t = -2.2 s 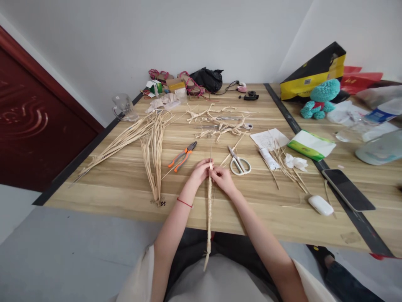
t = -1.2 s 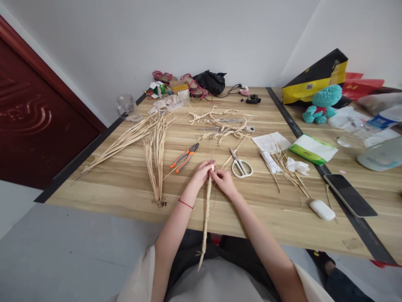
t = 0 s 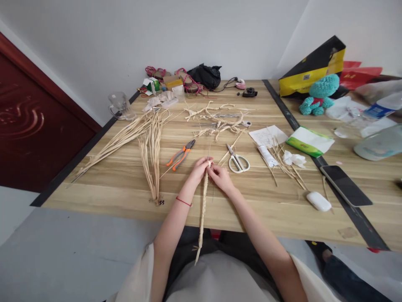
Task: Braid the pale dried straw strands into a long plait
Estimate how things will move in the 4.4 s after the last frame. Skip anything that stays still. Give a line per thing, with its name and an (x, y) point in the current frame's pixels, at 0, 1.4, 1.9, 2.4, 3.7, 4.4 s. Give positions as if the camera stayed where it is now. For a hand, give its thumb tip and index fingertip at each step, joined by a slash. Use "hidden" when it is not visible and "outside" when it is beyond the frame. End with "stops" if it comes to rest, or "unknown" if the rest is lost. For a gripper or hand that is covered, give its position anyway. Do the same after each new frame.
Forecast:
right hand: (208, 169)/(211, 178) (208, 170)/(212, 178) (208, 169)/(212, 178) (212, 166)/(211, 174) (219, 161)/(217, 169) (216, 162)/(213, 169)

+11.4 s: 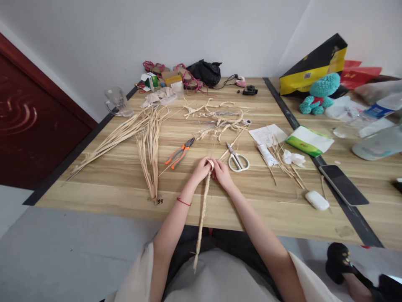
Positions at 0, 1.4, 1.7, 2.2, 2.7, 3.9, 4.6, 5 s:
right hand: (213, 161)/(212, 169) (215, 161)/(213, 169) (208, 166)/(211, 167) (210, 164)/(214, 160) (213, 164)/(211, 162) (211, 165)/(214, 165) stops

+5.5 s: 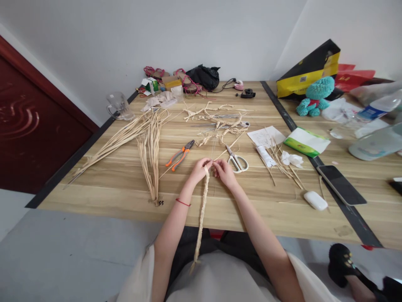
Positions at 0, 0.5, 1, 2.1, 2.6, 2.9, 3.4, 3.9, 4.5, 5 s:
long pale straw plait: (202, 216) (200, 214) (202, 218) (201, 213) (198, 213) (199, 214) (217, 211) (217, 211) (215, 212) (209, 213)
left hand: (214, 163)/(214, 164) (213, 163)/(213, 166) (213, 164)/(213, 169) (211, 162)/(212, 168) (212, 160)/(214, 162) (212, 160)/(215, 161) (214, 172)/(216, 171) (217, 166)/(215, 168) stops
right hand: (215, 164)/(215, 166) (213, 165)/(212, 166) (213, 165)/(213, 167) (211, 166)/(211, 167) (212, 168)/(211, 167) (209, 169)/(210, 167) (215, 163)/(215, 162) (217, 163)/(218, 161) (217, 164)/(216, 156) (217, 165)/(218, 155)

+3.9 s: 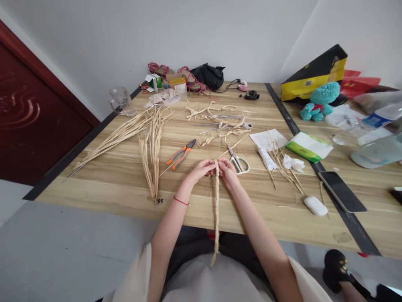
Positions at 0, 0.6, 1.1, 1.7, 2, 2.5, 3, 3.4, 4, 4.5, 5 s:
long pale straw plait: (217, 211) (214, 213) (208, 214) (210, 212) (211, 211) (209, 213) (208, 211) (199, 210) (201, 208) (204, 210) (205, 212)
left hand: (218, 166)/(216, 169) (217, 164)/(216, 169) (219, 165)/(220, 168) (217, 164)/(219, 163) (217, 165)/(218, 163) (211, 158)/(216, 157) (219, 165)/(220, 161) (216, 162)/(216, 160) (209, 158)/(212, 159) stops
right hand: (218, 163)/(219, 162) (219, 164)/(218, 157) (218, 165)/(220, 156) (221, 161)/(226, 155) (221, 161)/(224, 159) (224, 159)/(217, 157) (216, 165)/(218, 155) (216, 165)/(217, 160) (220, 163)/(222, 157) stops

